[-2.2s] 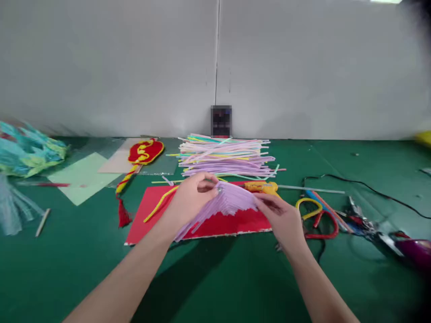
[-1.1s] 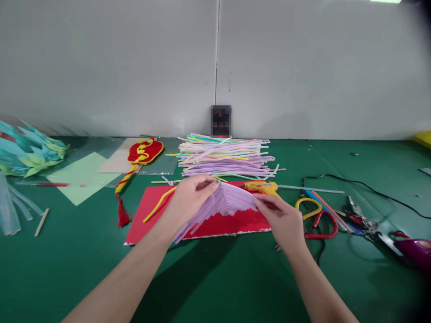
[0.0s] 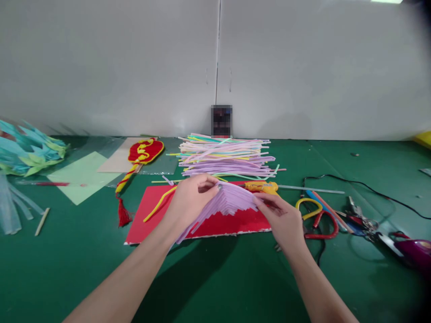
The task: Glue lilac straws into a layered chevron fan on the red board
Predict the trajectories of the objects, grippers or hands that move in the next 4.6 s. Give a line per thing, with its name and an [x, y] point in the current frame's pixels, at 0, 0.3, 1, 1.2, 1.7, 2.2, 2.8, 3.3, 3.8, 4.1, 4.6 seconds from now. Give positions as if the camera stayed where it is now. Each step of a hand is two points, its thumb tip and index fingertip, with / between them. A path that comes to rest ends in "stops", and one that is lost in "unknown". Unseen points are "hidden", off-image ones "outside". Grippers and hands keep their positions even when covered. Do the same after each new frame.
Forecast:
right hand: [255, 201]/[254, 196] [254, 201]/[253, 197] [255, 199]/[252, 197] [255, 199]/[252, 197] [252, 201]/[251, 196] [249, 203]/[251, 203] stops

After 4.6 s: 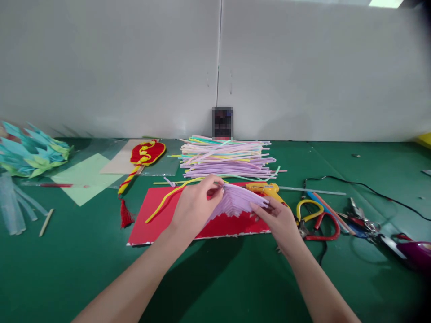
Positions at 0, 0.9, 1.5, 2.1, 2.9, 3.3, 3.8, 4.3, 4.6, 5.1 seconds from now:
lilac chevron straw fan: [230, 200] [212, 178] [213, 179] [214, 180] [212, 180] [212, 180] [211, 180] [210, 181] [209, 182] [210, 177]
left hand: [221, 190]/[225, 186] [200, 171]/[201, 168] [200, 172]/[203, 164] [202, 173]/[203, 163] [194, 161]/[192, 172] [179, 154]/[179, 162] [189, 161]/[180, 165] [176, 154]/[181, 168] [181, 159]/[185, 175] [195, 164]/[198, 171]
right hand: [251, 204]/[252, 204] [236, 157]/[236, 159] [241, 162]/[241, 160] [243, 163]/[244, 162] [246, 162]/[246, 161] [246, 163]/[245, 162] [245, 162]/[244, 162] [244, 163]/[243, 162] [241, 164]/[241, 164] [241, 161]/[242, 160]

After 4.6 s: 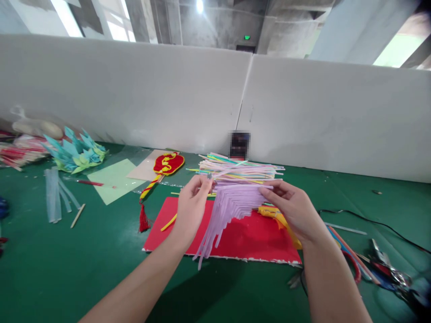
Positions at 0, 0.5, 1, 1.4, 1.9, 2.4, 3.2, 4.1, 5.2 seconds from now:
left hand: [209, 177]/[211, 192] [220, 183]/[222, 189] [219, 184]/[220, 192] [226, 188]/[226, 184] [227, 190]/[226, 185] [227, 190]/[226, 184] [226, 191]/[228, 179] [229, 194]/[234, 189] [228, 194]/[233, 189]
right hand: [261, 189]/[260, 188] [261, 186]/[261, 184] [260, 187]/[260, 185] [257, 188]/[257, 186] [255, 189]/[255, 186] [256, 186]/[252, 187] [256, 188]/[252, 185] [250, 194]/[248, 190] [250, 193]/[247, 183]

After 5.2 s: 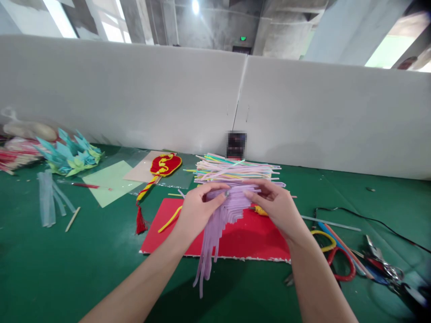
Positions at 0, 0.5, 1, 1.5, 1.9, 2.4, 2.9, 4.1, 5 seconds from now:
lilac chevron straw fan: [228, 205] [229, 206] [229, 205] [231, 202] [235, 181] [231, 188] [229, 186] [222, 195] [219, 196]
left hand: [224, 195]/[229, 189] [225, 195]/[230, 190] [226, 196]/[230, 189] [227, 196]/[229, 181] [222, 193]/[227, 184] [212, 189]/[223, 172] [224, 187]/[224, 180] [226, 189]/[221, 179] [225, 190]/[220, 182]
right hand: [245, 193]/[243, 183] [248, 191]/[246, 190] [247, 191]/[246, 180] [251, 187]/[251, 182] [288, 169]/[275, 167] [259, 181]/[254, 174] [257, 182]/[253, 176] [252, 184]/[253, 185] [247, 189]/[249, 188]

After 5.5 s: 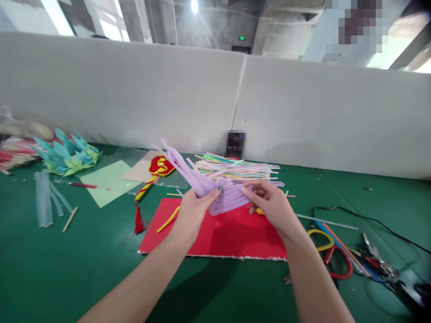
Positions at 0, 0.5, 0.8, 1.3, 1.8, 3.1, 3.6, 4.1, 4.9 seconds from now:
lilac chevron straw fan: [217, 196] [217, 196] [215, 190] [220, 179] [223, 222] [223, 226] [224, 226] [230, 226] [223, 228]
yellow hot glue gun: [259, 211] [259, 211] [259, 211] [259, 211] [279, 218] [302, 209] [297, 216] [298, 213] [299, 219]
left hand: [221, 187]/[217, 180] [223, 187]/[219, 181] [211, 177]/[218, 173] [207, 190]/[217, 168] [215, 232]/[224, 219] [218, 236]/[226, 223] [219, 236]/[227, 222] [231, 243]/[237, 227] [200, 222]/[202, 206]
right hand: [243, 190]/[243, 188] [245, 188]/[246, 189] [246, 187]/[248, 188] [229, 207]/[228, 185] [276, 224]/[276, 222] [308, 219]/[309, 221] [310, 220]/[311, 217] [290, 220]/[289, 218] [254, 233]/[248, 224]

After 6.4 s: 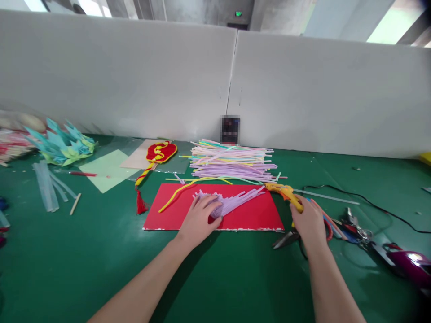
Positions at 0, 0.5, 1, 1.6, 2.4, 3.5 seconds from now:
yellow hot glue gun: [286, 193] [304, 196] stops
left hand: [220, 217]/[223, 205] [219, 217]/[223, 205] [197, 200]/[202, 191] [202, 204]/[209, 196] [226, 219]/[225, 200] [220, 212]/[214, 194]
right hand: [294, 202]/[294, 195] [312, 206]/[313, 196] [260, 205]/[253, 197] [249, 206]/[241, 197] [243, 196]/[238, 189] [272, 157]/[270, 153]

